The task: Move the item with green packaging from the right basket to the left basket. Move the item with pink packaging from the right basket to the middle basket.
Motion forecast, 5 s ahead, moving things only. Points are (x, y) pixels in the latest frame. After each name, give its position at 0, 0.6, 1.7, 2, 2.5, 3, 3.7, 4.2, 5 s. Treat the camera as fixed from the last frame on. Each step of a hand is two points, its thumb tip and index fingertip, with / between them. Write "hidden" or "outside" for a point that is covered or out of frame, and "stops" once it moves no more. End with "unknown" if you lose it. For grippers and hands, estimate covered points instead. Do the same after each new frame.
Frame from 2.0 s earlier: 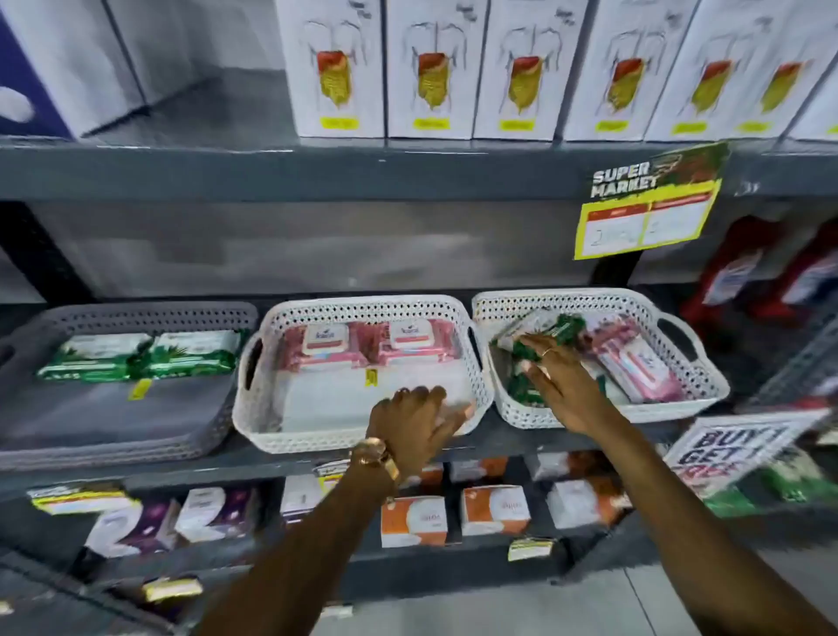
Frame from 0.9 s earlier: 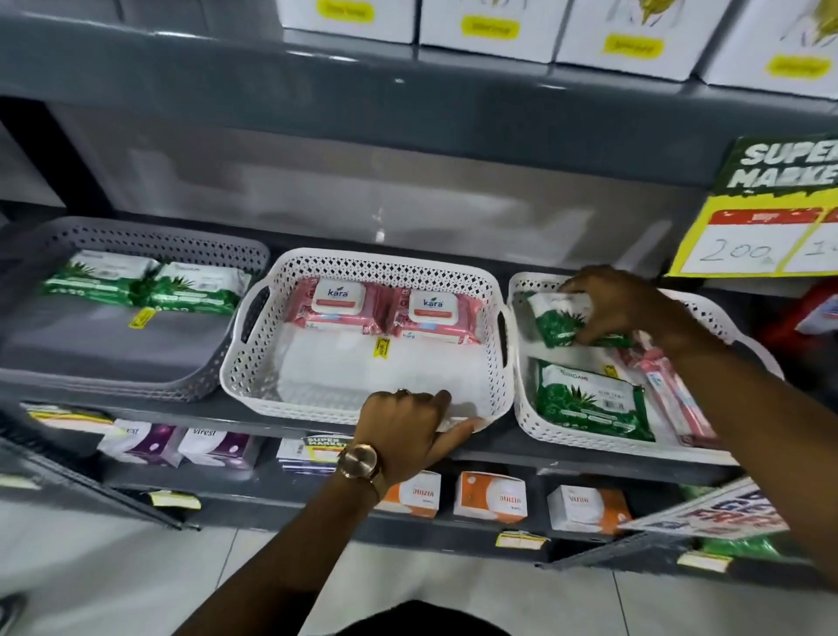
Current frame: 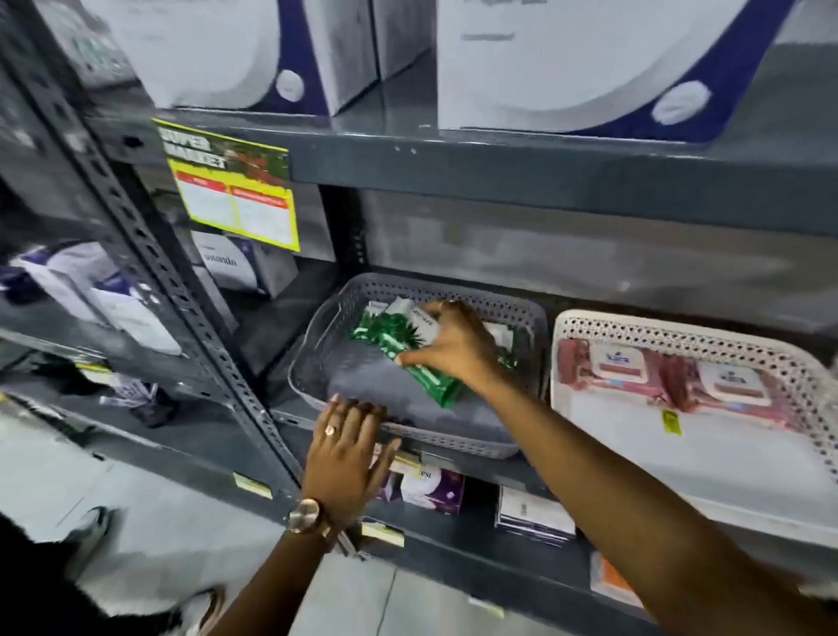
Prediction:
green wipes pack: (414, 348) (374, 372) stops
green wipes pack: outside outside outside outside (486, 335) (469, 391) stops
pink Kara wipes pack: outside outside outside outside outside outside outside outside (707, 370)
left hand: (393, 438)/(375, 417) (543, 433)/(512, 404) outside/(784, 510) (629, 469)/(597, 448) (433, 436)/(417, 430) (478, 440)/(457, 414) outside outside (692, 491)/(617, 470)
right hand: (393, 363)/(424, 309) (498, 334)/(515, 305) outside outside (469, 354)/(510, 304) (486, 359)/(511, 329) outside outside (691, 410)/(715, 336)

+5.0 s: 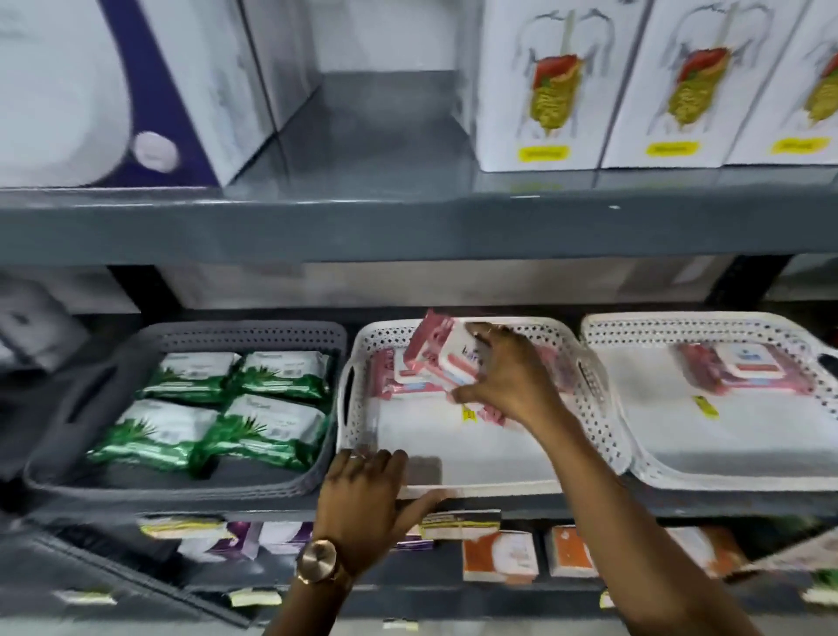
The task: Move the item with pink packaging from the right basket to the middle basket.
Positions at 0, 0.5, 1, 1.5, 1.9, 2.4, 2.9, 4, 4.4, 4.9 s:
pink Kara wipes pack: (456, 363) (423, 417) (426, 419) (426, 419) (426, 419) (426, 419) (413, 422) (421, 435) stops
pink Kara wipes pack: (746, 367) (746, 367) (746, 367) (712, 367) (724, 380) (517, 388) (516, 413) (524, 431) (517, 434) (525, 435)
left hand: (444, 483)/(399, 477) (460, 491)/(427, 479) (602, 483)/(558, 468) (588, 478)/(547, 487) (588, 485)/(553, 473) (498, 490)/(461, 484) (490, 433)/(460, 374) (453, 383)/(446, 352) (465, 390)/(448, 349) (471, 387)/(445, 343)
right hand: (446, 404)/(465, 330) (436, 411)/(449, 350) (641, 378)/(649, 348) (724, 398)/(717, 354) (693, 385)/(710, 352) (504, 434)/(506, 361) (483, 426)/(485, 372) (495, 379)/(499, 357) (478, 380)/(493, 343) (478, 384)/(500, 336)

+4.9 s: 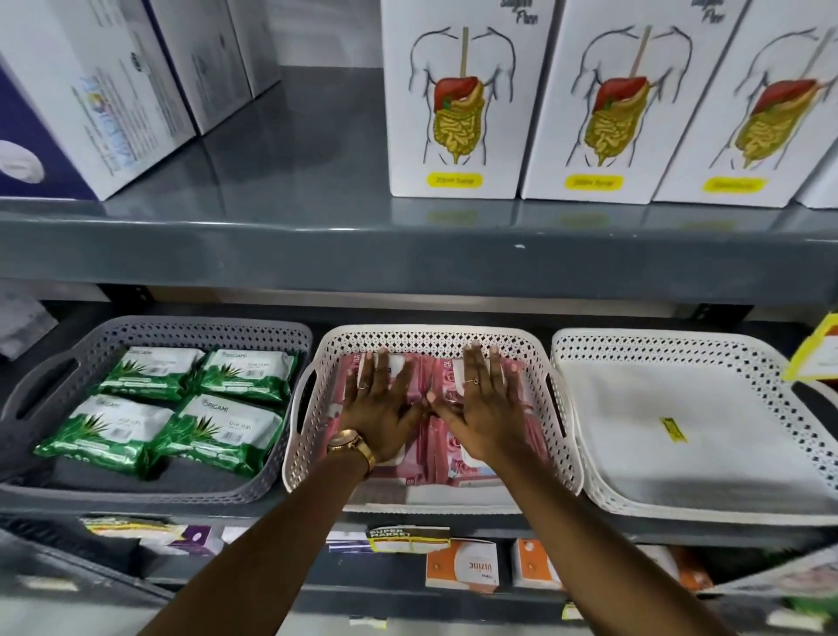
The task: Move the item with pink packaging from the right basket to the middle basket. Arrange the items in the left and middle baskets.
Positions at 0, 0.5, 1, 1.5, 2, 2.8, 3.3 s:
green wipes pack: (106, 433) (106, 433) (97, 428) (126, 433) (125, 432) (131, 436) (135, 433)
green wipes pack: (219, 433) (219, 433) (204, 431) (226, 437) (212, 437) (237, 441) (237, 440)
left hand: (427, 401)/(410, 352) (419, 397)/(398, 354) (164, 406)/(171, 369) (132, 426)/(141, 386) (132, 428)/(137, 386) (173, 387)/(171, 348) (171, 386)/(170, 348)
right hand: (435, 397)/(467, 347) (440, 387)/(460, 354) (189, 432)/(209, 391) (209, 454)/(194, 424) (163, 436)/(193, 419) (178, 387)/(214, 352) (184, 387)/(214, 352)

